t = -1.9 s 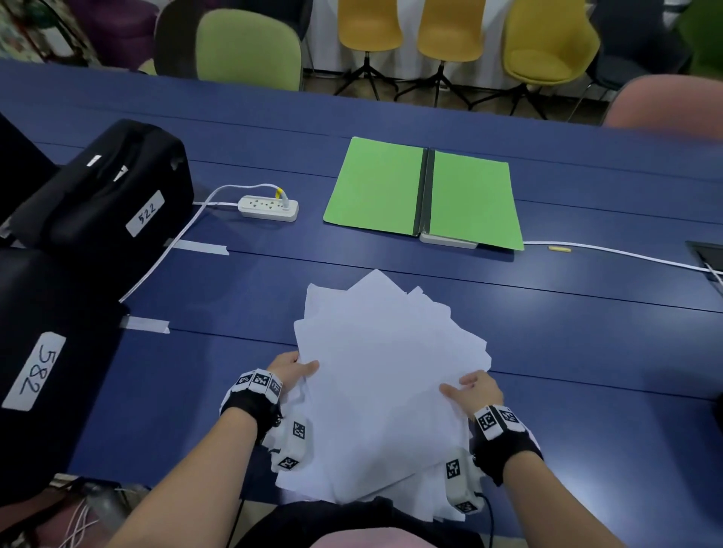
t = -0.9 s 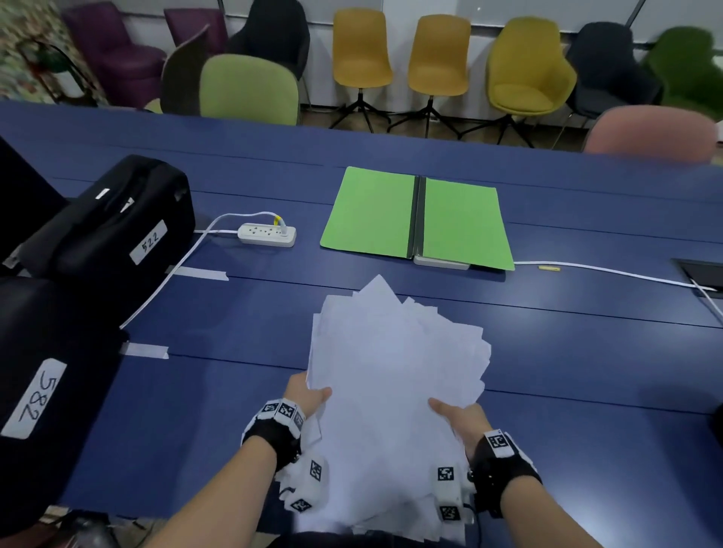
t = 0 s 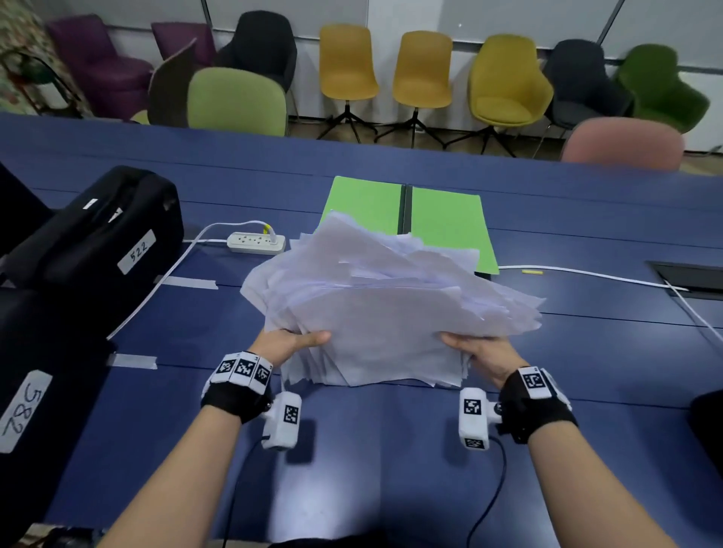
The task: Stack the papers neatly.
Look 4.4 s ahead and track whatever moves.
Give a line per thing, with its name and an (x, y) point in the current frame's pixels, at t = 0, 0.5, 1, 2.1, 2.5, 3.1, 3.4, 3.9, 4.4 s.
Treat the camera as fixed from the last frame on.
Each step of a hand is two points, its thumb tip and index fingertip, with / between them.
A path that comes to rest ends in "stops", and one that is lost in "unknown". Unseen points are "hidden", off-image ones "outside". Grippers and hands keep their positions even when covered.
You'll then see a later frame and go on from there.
stack of white papers: (386, 303) (401, 249) (394, 320) (399, 289) (399, 305) (400, 228) (393, 287) (380, 229) (388, 279)
left hand: (329, 331)/(327, 321) (350, 293)/(335, 283) (329, 332)/(321, 309) (338, 316)/(329, 318) (311, 329)/(317, 326) (357, 311)/(337, 309) (328, 314)/(302, 307) (320, 285)/(304, 274) (346, 302)/(322, 308)
right hand: (437, 337)/(439, 329) (442, 292)/(450, 283) (446, 343)/(451, 319) (442, 325)/(454, 303) (444, 343)/(445, 334) (467, 259)/(475, 253) (452, 281)/(455, 272) (454, 309)/(459, 305) (446, 303)/(452, 283)

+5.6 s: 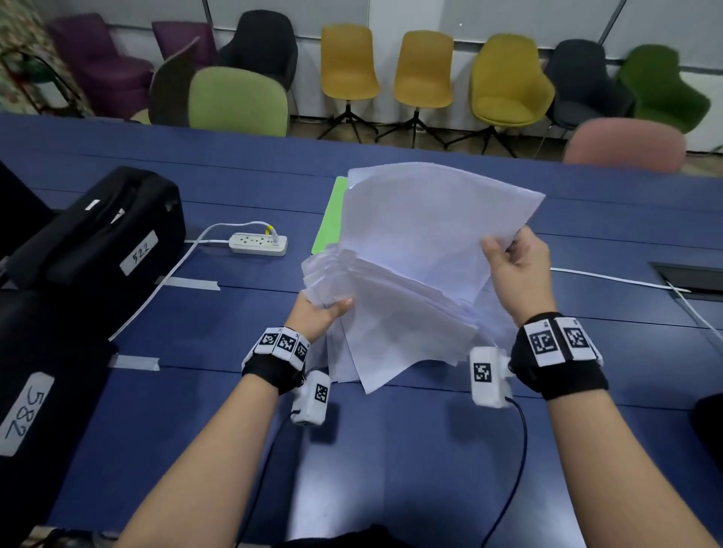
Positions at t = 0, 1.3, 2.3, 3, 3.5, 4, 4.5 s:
stack of white papers: (412, 277) (403, 308) (400, 303) (400, 316) (405, 316) (424, 278) (404, 311)
left hand: (349, 304)/(349, 287) (333, 301)/(328, 289) (353, 301)/(347, 272) (340, 296)/(342, 287) (354, 308)/(351, 277) (351, 275)/(350, 256) (335, 331)/(338, 318)
right hand: (484, 238)/(485, 232) (447, 341)/(468, 315) (449, 321)/(456, 299) (448, 336)/(454, 279) (452, 327)/(454, 296) (469, 309)/(483, 295) (454, 325)/(462, 307)

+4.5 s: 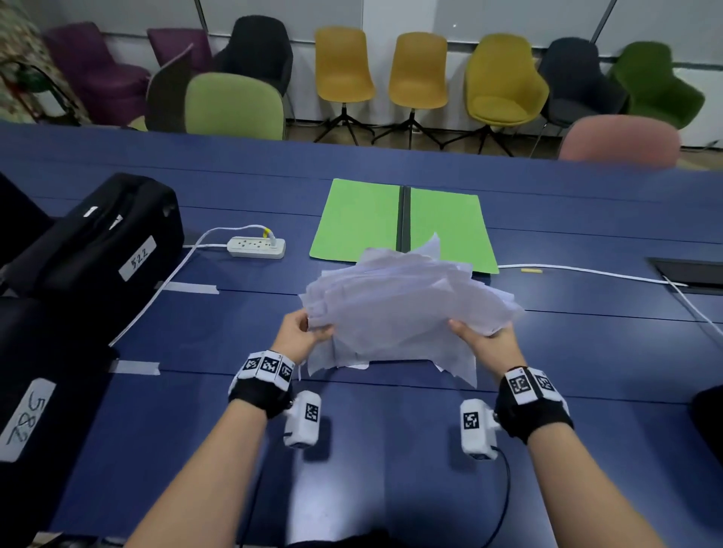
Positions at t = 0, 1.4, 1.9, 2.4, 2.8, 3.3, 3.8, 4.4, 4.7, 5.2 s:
stack of white papers: (401, 311) (411, 315) (407, 299) (403, 323) (410, 311) (397, 287) (398, 259) (398, 278) (393, 331) (398, 317)
left hand: (333, 331)/(336, 319) (356, 299)/(355, 285) (353, 303)/(349, 273) (355, 279)/(346, 258) (376, 279)/(360, 281) (311, 262)/(307, 262) (320, 299)/(320, 281) (320, 298)/(317, 290) (324, 303)/(314, 309) (323, 291)/(307, 310)
right hand: (451, 323)/(459, 305) (458, 327)/(459, 309) (459, 313)/(468, 295) (459, 298)/(470, 301) (450, 265)/(466, 268) (478, 331)/(477, 328) (468, 292)/(465, 291) (458, 307)/(461, 304) (458, 321)/(467, 322) (476, 306)/(474, 305)

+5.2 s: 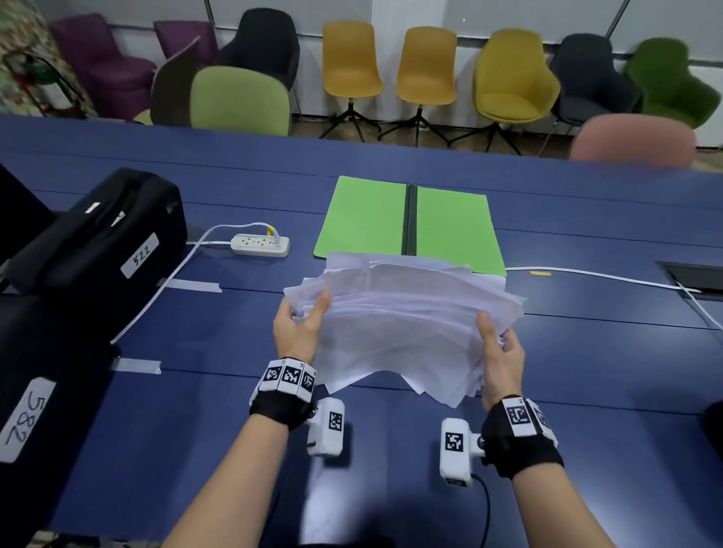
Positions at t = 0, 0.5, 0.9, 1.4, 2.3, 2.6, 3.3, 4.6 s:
stack of white papers: (403, 322) (409, 321) (412, 269) (416, 321) (413, 321) (408, 304) (402, 304) (412, 331)
left hand: (327, 294)/(310, 313) (343, 338)/(321, 295) (338, 288)/(329, 278) (333, 257)/(306, 255) (368, 276)/(373, 262) (318, 245)/(325, 241) (320, 361)/(322, 311) (345, 325)/(319, 272)
right hand: (485, 312)/(482, 311) (459, 331)/(478, 314) (475, 305)/(484, 293) (454, 335)/(462, 324) (453, 322)/(463, 318) (454, 326)/(463, 320) (474, 292)/(482, 300) (458, 342)/(466, 322)

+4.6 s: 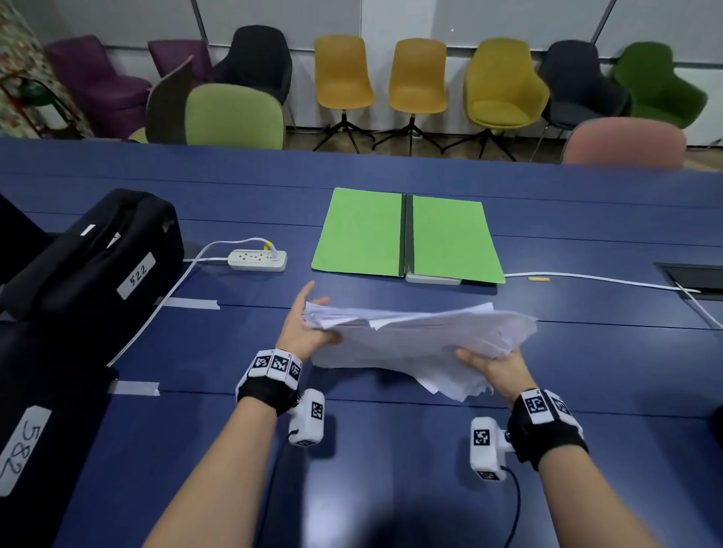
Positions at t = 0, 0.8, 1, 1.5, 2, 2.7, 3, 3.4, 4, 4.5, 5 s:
stack of white papers: (412, 345) (398, 322) (391, 330) (413, 318) (408, 287) (401, 316) (408, 346) (404, 334) (406, 342) (412, 320) (403, 356)
left hand: (344, 341)/(317, 287) (283, 288)/(288, 291) (272, 314)/(271, 319) (327, 352)/(312, 301) (328, 315)/(321, 301) (326, 327)/(304, 280) (335, 356)/(328, 337) (340, 311)/(321, 305) (326, 274)/(307, 285) (348, 334)/(310, 267) (343, 349)/(333, 321)
right hand: (459, 354)/(467, 333) (452, 335)/(464, 326) (450, 338)/(458, 332) (491, 294)/(496, 311) (473, 305)/(475, 304) (465, 327)/(468, 316) (467, 361)/(473, 351) (466, 344)/(472, 337) (464, 345)/(474, 330) (482, 329)/(484, 324) (462, 353)/(468, 337)

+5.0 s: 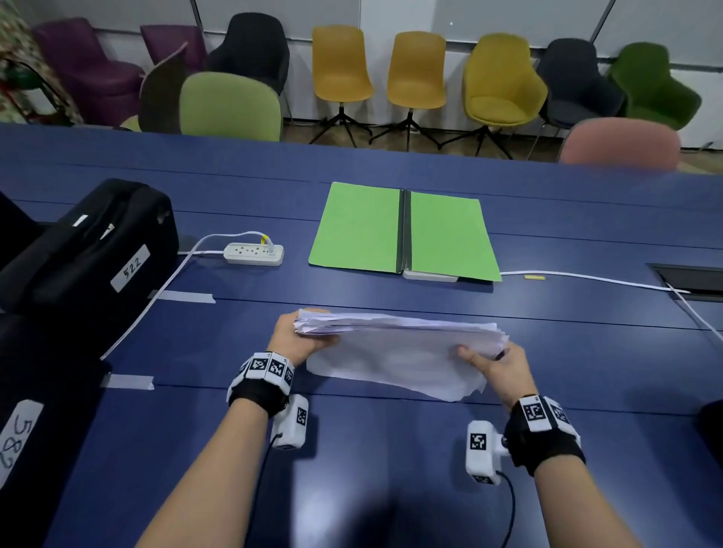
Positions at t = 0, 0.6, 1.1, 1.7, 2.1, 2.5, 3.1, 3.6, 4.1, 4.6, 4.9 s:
stack of white papers: (401, 353) (403, 345) (398, 346) (394, 345) (392, 311) (402, 307) (402, 312) (411, 313) (408, 306) (404, 321) (416, 289)
left hand: (341, 345)/(331, 316) (341, 333)/(336, 317) (342, 341)/(337, 321) (347, 329)/(340, 324) (328, 310)/(304, 291) (367, 321)/(355, 305) (370, 348)/(354, 326) (384, 245)/(354, 260) (371, 239)/(337, 250) (357, 253)/(343, 255) (389, 227)/(358, 226)
right hand: (459, 350)/(466, 335) (488, 312)/(494, 315) (398, 305)/(393, 309) (379, 341)/(384, 298) (439, 285)/(447, 293) (442, 316)/(449, 302) (445, 320)/(448, 298) (468, 274)/(468, 286) (439, 305)/(455, 275) (435, 314)/(439, 304) (454, 262)/(464, 251)

